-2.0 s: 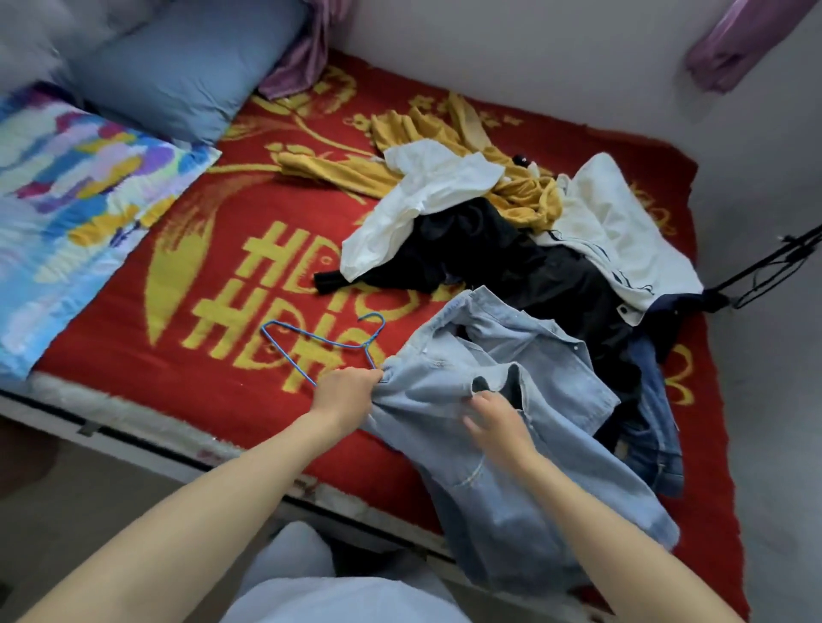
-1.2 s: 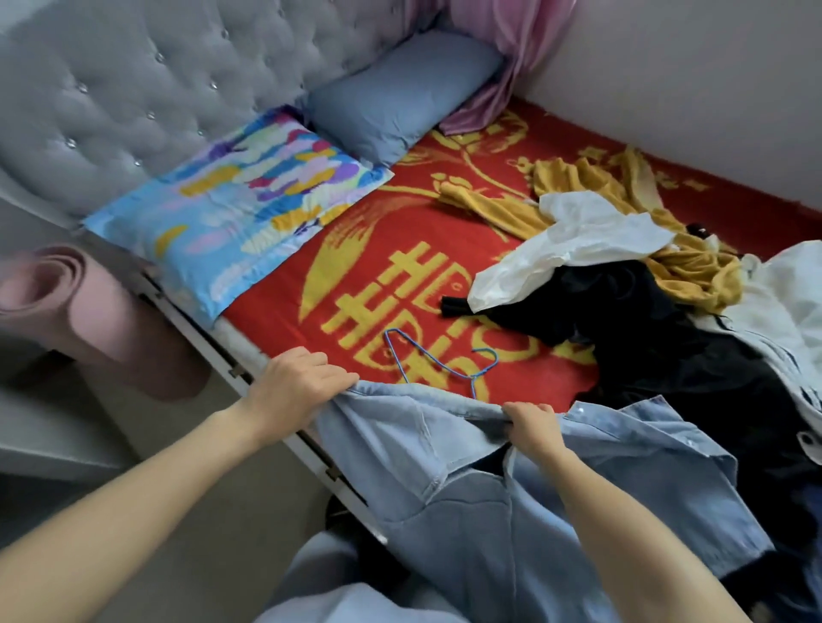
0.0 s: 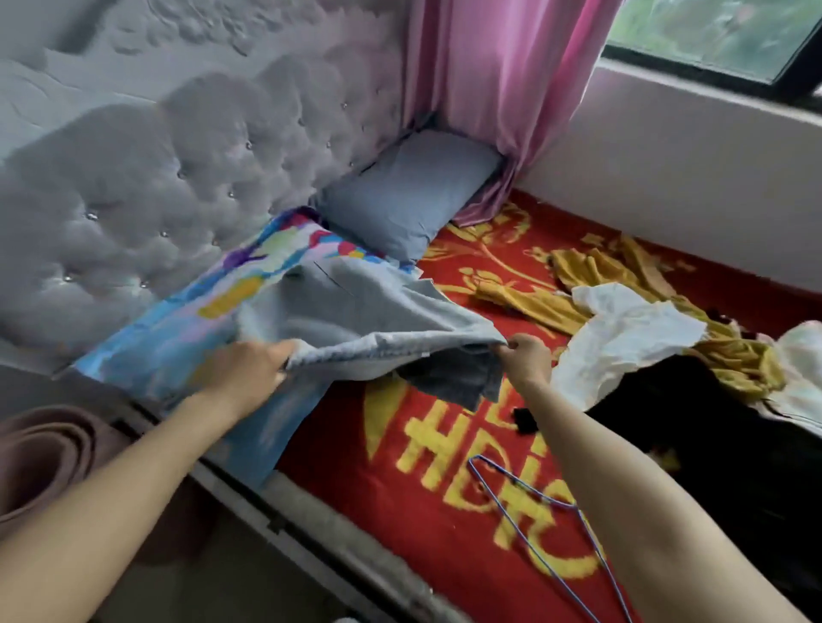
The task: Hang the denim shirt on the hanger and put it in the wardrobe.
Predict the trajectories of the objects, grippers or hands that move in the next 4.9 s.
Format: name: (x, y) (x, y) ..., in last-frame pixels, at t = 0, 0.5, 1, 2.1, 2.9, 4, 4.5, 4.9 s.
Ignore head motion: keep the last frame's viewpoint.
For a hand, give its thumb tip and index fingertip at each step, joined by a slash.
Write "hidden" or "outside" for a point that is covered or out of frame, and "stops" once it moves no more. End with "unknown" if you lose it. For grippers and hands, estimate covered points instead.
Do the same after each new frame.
light blue denim shirt: (366, 321) (380, 378) (408, 386) (401, 385) (389, 355) (426, 389) (434, 363) (422, 362)
blue wire hanger: (559, 527) (559, 527) (567, 532) (564, 524) (573, 382) (580, 319) (580, 314) (551, 155)
left hand: (289, 368)/(291, 351) (333, 462)/(315, 465) (342, 483)/(337, 482) (354, 470)/(346, 474) (382, 259)/(376, 271) (528, 266)/(499, 239) (519, 278)/(492, 251) (501, 125)/(461, 108)
right hand: (496, 348)/(504, 360) (519, 463)/(518, 458) (577, 527)/(586, 529) (571, 500)/(570, 502) (566, 349)/(564, 358) (592, 262)/(621, 309) (585, 271)/(585, 298) (686, 312)/(696, 294)

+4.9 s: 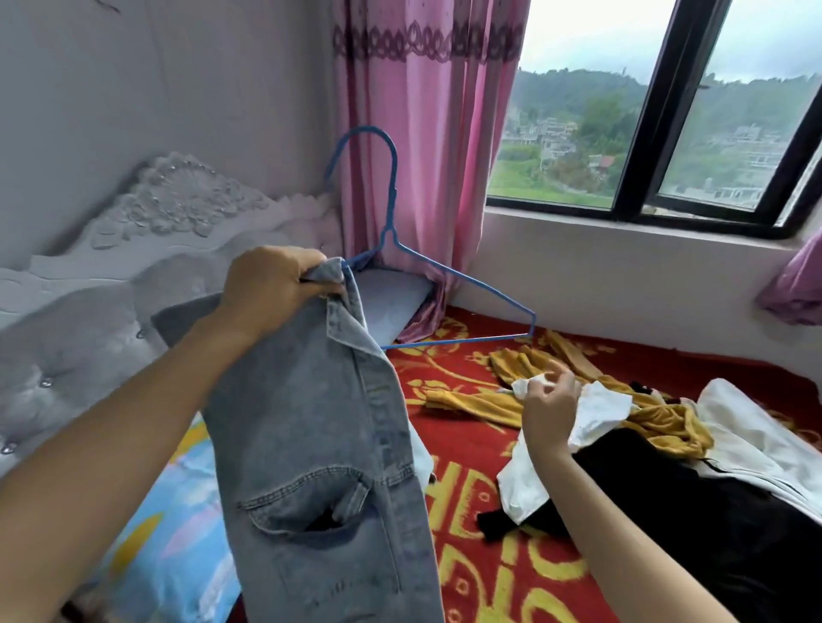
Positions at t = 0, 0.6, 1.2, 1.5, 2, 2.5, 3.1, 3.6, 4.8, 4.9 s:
light blue denim shirt: (321, 450) (281, 425) (277, 423) (317, 431) (321, 434) (293, 430) (354, 449) (387, 431) (314, 359) (295, 366)
blue wire hanger: (392, 289) (366, 240) (227, 216) (346, 231) (330, 221) (290, 210) (321, 298) (368, 329) (332, 207) (352, 216)
left hand: (347, 279)/(331, 269) (307, 239)/(290, 225) (180, 238)/(176, 226) (286, 242)/(271, 236) (291, 237)/(281, 237) (249, 233)/(233, 236) (262, 305)/(270, 287) (318, 318)/(304, 342) (277, 229)/(258, 215) (221, 237)/(192, 225)
right hand: (538, 380)/(544, 366) (367, 429)/(370, 412) (475, 322)/(475, 330) (452, 357)/(452, 366) (373, 470)/(382, 447) (377, 478)/(377, 478) (544, 285)/(542, 284) (542, 229)/(534, 228) (398, 195)/(412, 226) (422, 197)/(424, 224)

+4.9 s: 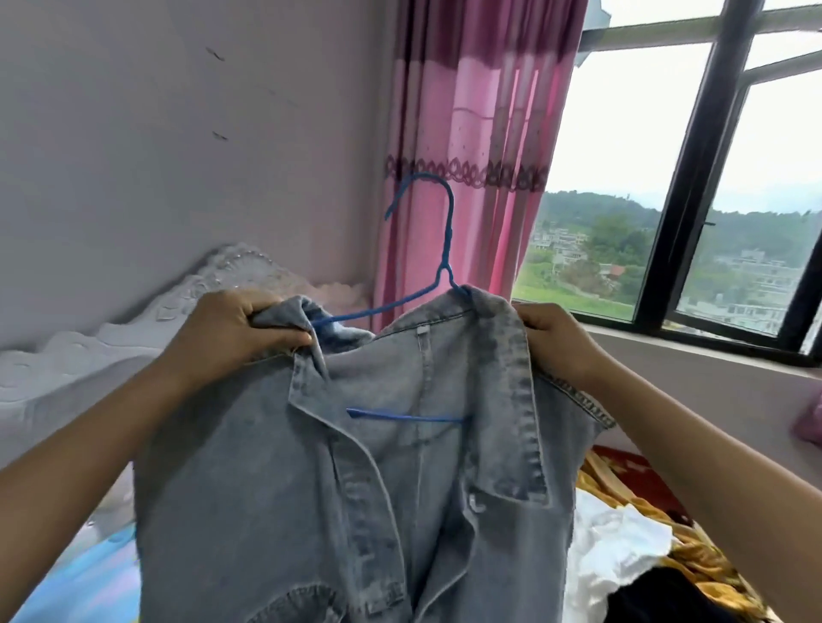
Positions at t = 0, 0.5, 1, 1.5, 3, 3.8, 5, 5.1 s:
light blue denim shirt: (366, 469) (339, 496) (314, 495) (321, 518) (312, 537) hidden hidden hidden
blue wire hanger: (430, 334) (421, 372) (396, 367) (378, 381) (357, 380) hidden hidden hidden
left hand: (318, 343)/(300, 332) (293, 350)/(261, 327) (238, 362)/(220, 340) (246, 389)/(234, 384) (187, 412)/(213, 390) unknown
right hand: (488, 321)/(491, 345) (501, 377)/(482, 345) (401, 337)/(388, 337) (401, 366)/(401, 376) (345, 294)/(351, 320) unknown

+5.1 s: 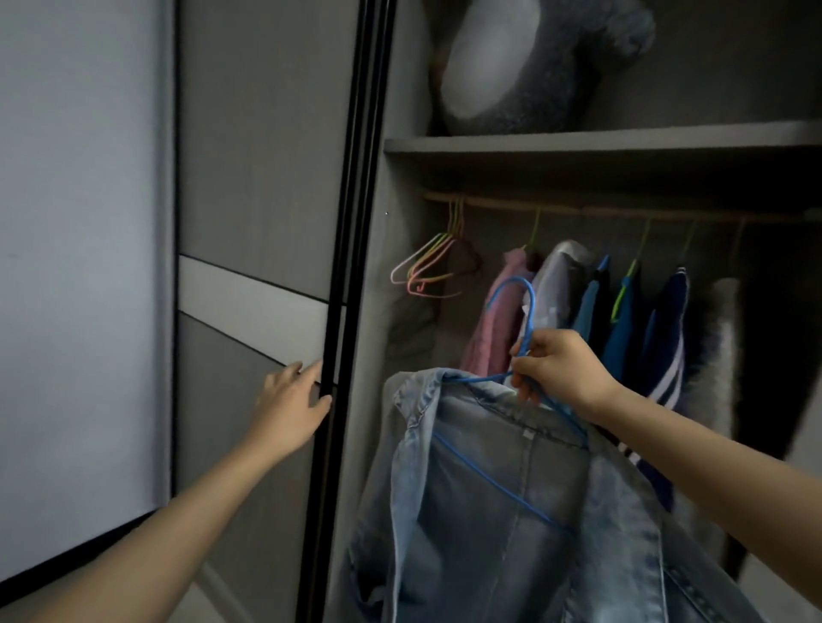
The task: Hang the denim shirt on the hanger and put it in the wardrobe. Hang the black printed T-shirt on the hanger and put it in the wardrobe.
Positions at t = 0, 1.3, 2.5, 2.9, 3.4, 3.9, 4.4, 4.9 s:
light blue denim shirt: (514, 514) (361, 279) (414, 277) (429, 289) (378, 262) stops
blue wire hanger: (514, 405) (444, 279) (507, 216) (517, 220) (505, 234) stops
pink hanger with small hooks: (437, 266) (437, 266) (437, 266) (437, 266) (437, 266) (442, 260) (443, 266) (486, 332)
light pink hanger: (447, 266) (447, 266) (447, 266) (447, 266) (447, 266) (458, 264) (471, 274) (535, 359)
left hand: (327, 392)/(316, 356) (366, 253)/(362, 227) (365, 251)/(357, 224) (365, 252)/(357, 224) (364, 253)/(357, 225) (365, 252)/(358, 225) (365, 251)/(359, 227) (391, 297)/(383, 268)
right hand: (517, 365)/(517, 366) (460, 264)/(449, 264) (507, 219)/(511, 220) (518, 231)/(518, 235) (453, 236)/(450, 242) (454, 233)/(446, 237) (461, 234)/(453, 243) (528, 330)/(535, 338)

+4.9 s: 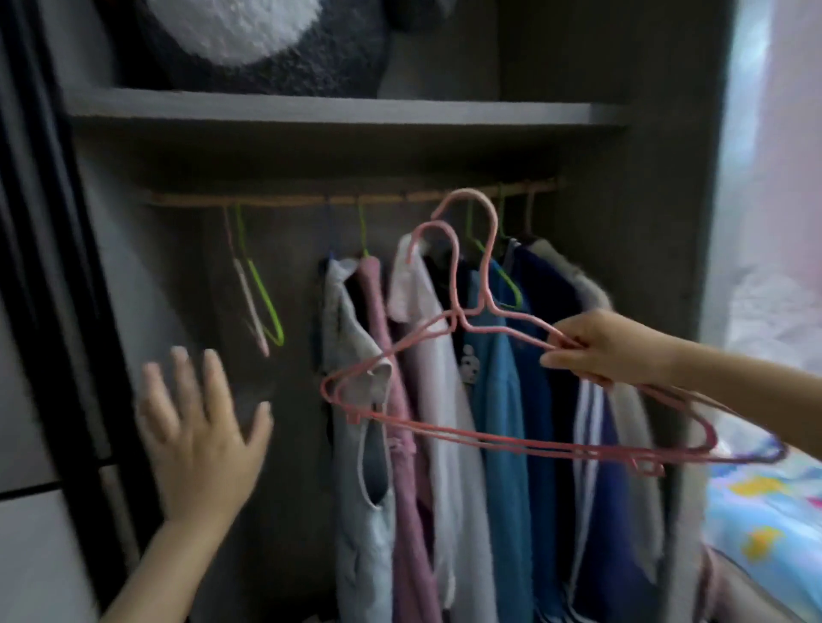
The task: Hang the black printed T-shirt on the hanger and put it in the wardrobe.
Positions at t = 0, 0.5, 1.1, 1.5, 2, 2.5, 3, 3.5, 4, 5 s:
pink hanger with small hooks: (475, 385) outside outside outside outside outside outside stops
light pink hanger: (520, 385) outside outside outside outside outside outside stops
left hand: (260, 402)/(205, 356) outside outside outside outside outside outside outside outside outside
right hand: (536, 360)/(562, 367) outside unknown

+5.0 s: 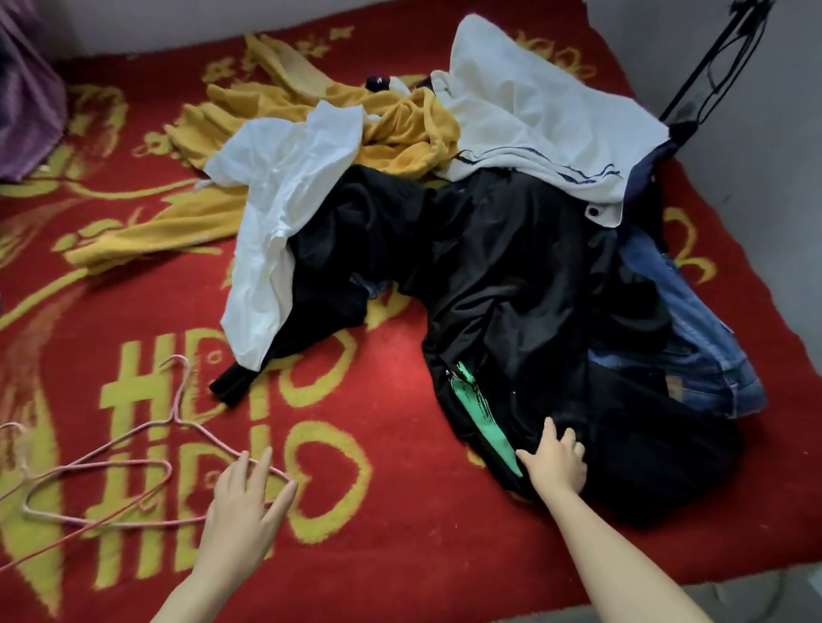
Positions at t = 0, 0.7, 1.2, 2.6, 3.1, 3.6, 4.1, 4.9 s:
black printed T-shirt: (514, 321) (523, 333) (508, 386) (116, 293) (204, 399) (230, 479) (254, 304) (698, 366)
left hand: (290, 478)/(265, 441) (342, 467)/(320, 427) (382, 525)/(354, 438) outside outside outside (66, 543)/(75, 350) (339, 476)/(332, 388)
right hand: (521, 446)/(553, 418) (601, 469)/(607, 457) (651, 537)/(655, 497) unknown

